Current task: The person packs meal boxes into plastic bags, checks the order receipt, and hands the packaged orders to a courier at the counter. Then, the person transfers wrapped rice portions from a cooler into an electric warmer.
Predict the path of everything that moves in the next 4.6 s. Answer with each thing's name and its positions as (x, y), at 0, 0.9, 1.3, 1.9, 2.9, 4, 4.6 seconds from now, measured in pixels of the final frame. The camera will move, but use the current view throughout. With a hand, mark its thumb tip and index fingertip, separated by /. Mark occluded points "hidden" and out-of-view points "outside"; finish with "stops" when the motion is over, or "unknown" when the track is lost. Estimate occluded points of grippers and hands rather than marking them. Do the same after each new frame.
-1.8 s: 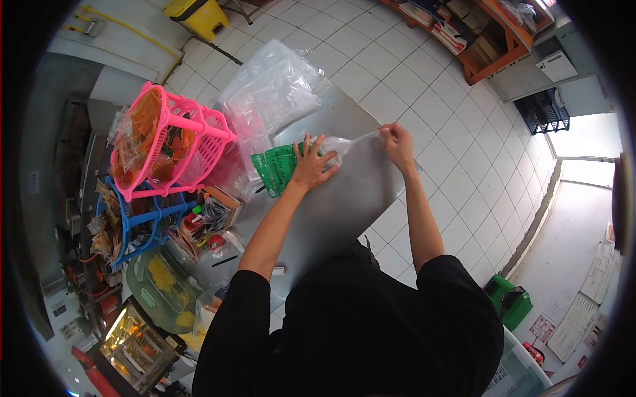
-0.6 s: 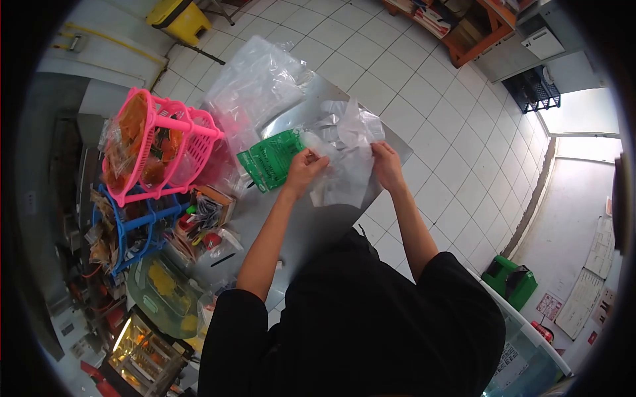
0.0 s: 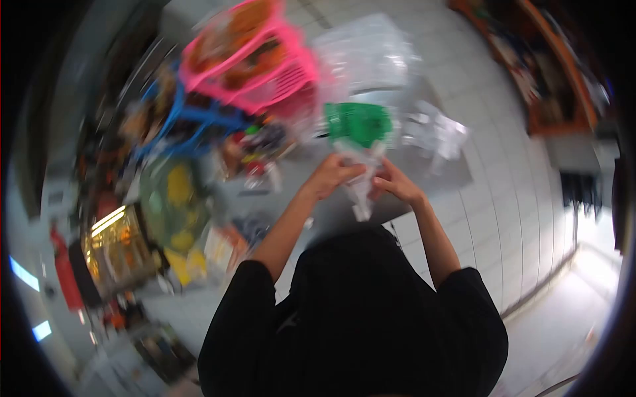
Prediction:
green plastic glove packet: (358, 123) (358, 123) (358, 123) (358, 123) (355, 132) (354, 119) (336, 121)
clear plastic glove: (361, 181) (190, 282) hidden hidden hidden hidden hidden
bunch of clear plastic gloves: (437, 132) (437, 132) (437, 132) (432, 134) (443, 119) (374, 129) hidden
clear plastic bag of meal boxes: (235, 243) (211, 266) (229, 249) stops
left hand: (365, 168)/(365, 166) (180, 293)/(170, 288) (177, 288)/(169, 280) (294, 202)/(290, 201) (384, 134)/(378, 134) (382, 131)/(376, 133) (370, 135)/(361, 127)
right hand: (375, 177)/(370, 166) (205, 268)/(208, 264) (206, 251)/(210, 243) (451, 138)/(473, 132) (467, 105)/(453, 97) (377, 140)/(378, 137) (378, 143)/(374, 137)

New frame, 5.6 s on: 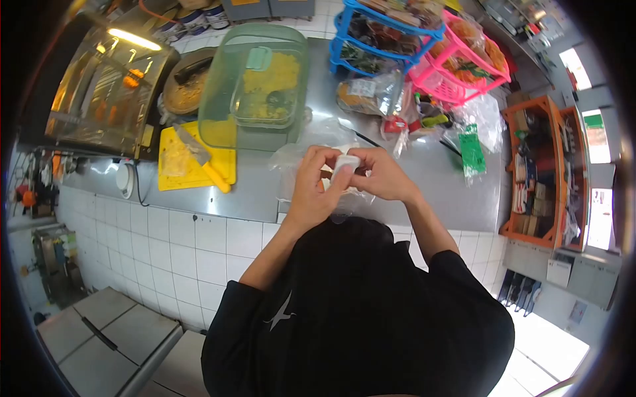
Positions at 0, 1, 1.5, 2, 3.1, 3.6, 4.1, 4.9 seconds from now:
white paper receipt: (346, 164) (304, 158) (326, 187) (348, 184) (337, 193) (321, 170) (319, 181) (405, 189)
clear plastic bag of meal boxes: (323, 171) (323, 171) (332, 169) (343, 165) (339, 163) (333, 175) (339, 174) (336, 168)
small white meal box with orange lettering: (344, 177) (344, 177) (368, 148) (383, 147) (364, 152) (358, 158) (347, 162) (328, 170)
left hand: (347, 168)/(345, 155) (293, 171)/(289, 154) (296, 193)/(309, 176) (326, 191)/(340, 185) (321, 196)/(319, 172) (313, 164)/(309, 163) (336, 182)/(336, 180) (426, 171)/(428, 163)
right hand: (341, 176)/(343, 174) (325, 143)/(320, 148) (355, 174)/(346, 171) (371, 178)/(368, 174) (356, 168)/(360, 141) (353, 175)/(351, 145) (328, 178)/(319, 156) (420, 201)/(418, 218)

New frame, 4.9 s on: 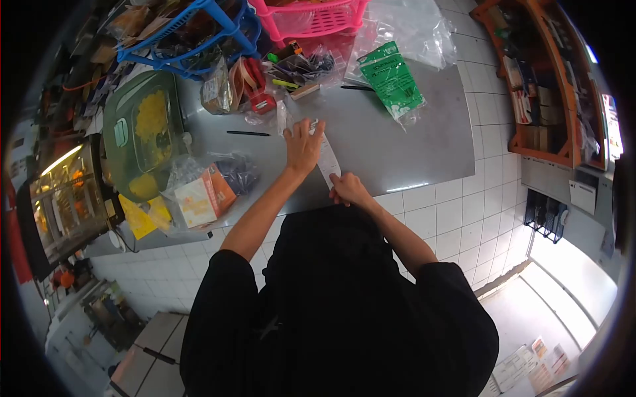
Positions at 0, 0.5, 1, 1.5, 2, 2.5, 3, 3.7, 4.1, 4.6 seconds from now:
white paper receipt: (326, 157) (319, 155) (319, 158) (319, 158) (320, 158) (320, 158) (320, 168) (317, 165) (275, 191) (190, 242)
black pen: (357, 87) (353, 88) (336, 147) (340, 177) (344, 165) (347, 137) stops
left hand: (322, 139)/(319, 129) (331, 172)/(312, 134) (331, 181)/(307, 133) (332, 182)/(309, 133) (332, 185)/(308, 134) (333, 183)/(309, 135) (326, 195)/(307, 189) (313, 200)/(310, 190) (257, 244)/(256, 236) (181, 274)/(180, 263)
right hand: (330, 176)/(335, 196) (360, 97)/(362, 89) (338, 147)/(334, 141) (330, 174)/(326, 172) (336, 164)/(336, 164) (326, 156)/(334, 143) (320, 149)/(316, 133) (327, 138)/(328, 134) (294, 146)/(304, 131) (201, 202)/(193, 185)

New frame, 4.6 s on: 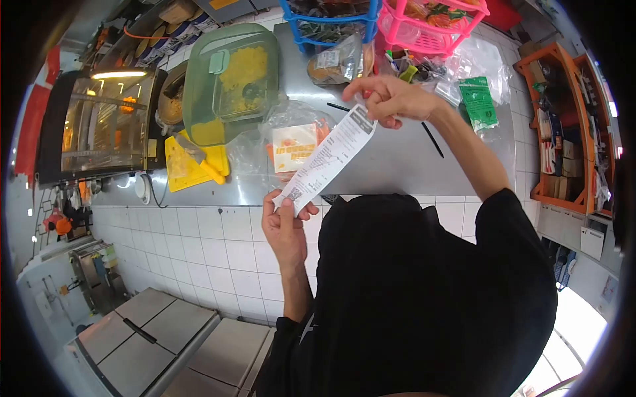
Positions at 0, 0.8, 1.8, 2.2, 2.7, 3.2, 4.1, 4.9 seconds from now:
white paper receipt: (327, 160) (279, 186) (237, 208) (241, 200) (273, 81) (248, 132) (238, 138) (293, 152)
clear plastic bag of meal boxes: (292, 145) (292, 145) (292, 145) (292, 145) (298, 148) (297, 160) (307, 161) (301, 164)
small white meal box with orange lettering: (294, 148) (294, 148) (294, 148) (294, 148) (296, 150) (313, 159) (331, 164) (262, 183)
left hand: (287, 199)/(287, 189) (212, 210)/(216, 211) (203, 209)/(206, 201) (181, 195)/(195, 186) (295, 148)/(273, 143) (290, 170)/(287, 168) (326, 160)/(303, 140) (263, 184)/(262, 179)
right hand: (372, 117)/(355, 105) (333, 158)/(337, 160) (286, 198)/(278, 183) (267, 203)/(271, 189) (258, 116)/(246, 121) (260, 140)/(262, 139) (255, 149)/(263, 161) (308, 154)/(296, 144)

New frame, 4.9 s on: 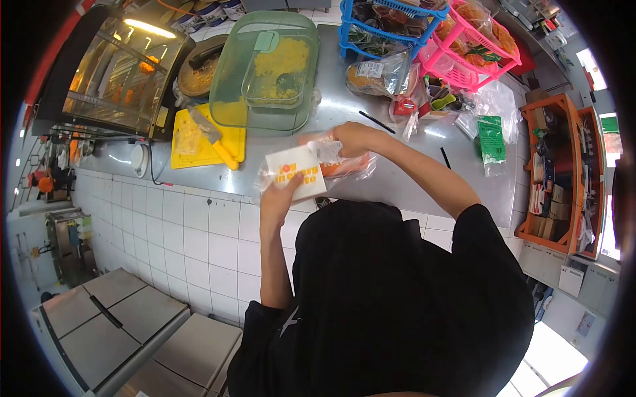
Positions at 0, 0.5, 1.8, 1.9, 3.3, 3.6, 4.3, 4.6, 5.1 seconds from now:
clear plastic bag of meal boxes: (328, 164) (327, 158) (335, 154) (335, 155) (393, 154) (430, 169) (419, 165) (405, 160) (501, 117)
small white meal box with orange lettering: (295, 173) (294, 159) (332, 140) (333, 141) (397, 147) (402, 148) (412, 151) (417, 152) (532, 101)
left hand: (300, 173)/(294, 170) (279, 165)/(285, 156) (327, 147)/(303, 135) (327, 149)/(302, 136) (433, 159)/(431, 155) (435, 175)/(437, 162) (412, 152)/(412, 144) (451, 124)/(429, 143) (569, 56)/(527, 79)
right hand: (343, 154)/(330, 142) (344, 153)/(334, 144) (371, 152)/(371, 140) (372, 153)/(373, 142) (397, 173)/(413, 135) (400, 160)/(397, 154) (413, 144)/(404, 137) (403, 141)/(384, 148) (431, 180)/(443, 151)

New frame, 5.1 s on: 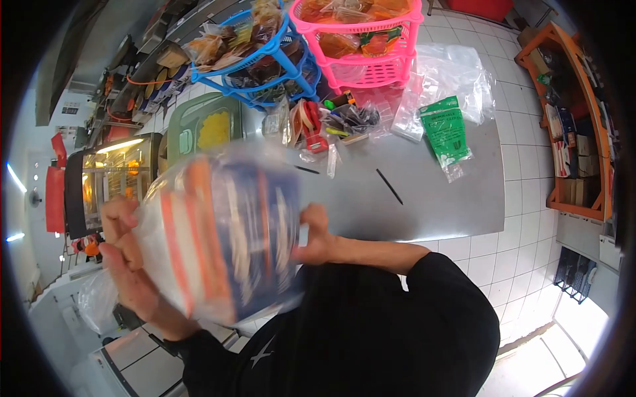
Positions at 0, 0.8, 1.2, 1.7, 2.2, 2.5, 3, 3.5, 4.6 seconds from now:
clear plastic bag of meal boxes: (224, 236) (274, 222) (281, 221) (277, 224) stops
small white meal box with orange lettering: (181, 248) (272, 223) (282, 220) (278, 224) stops
left hand: (101, 257)/(136, 268) (270, 224)/(266, 222) (288, 236)/(281, 222) (280, 233)/(276, 229) (278, 235)/(275, 228) (275, 235)/(272, 228) (282, 223)/(278, 219) (270, 231)/(271, 225) (271, 231)/(273, 225)
right hand: (285, 253)/(276, 231) (352, 103)/(348, 100) (346, 101)/(344, 99) (347, 88)/(349, 83) (302, 213)/(303, 209) (292, 228)/(294, 223) (286, 233)/(285, 227) (282, 231)/(285, 228) (280, 230)/(284, 227)

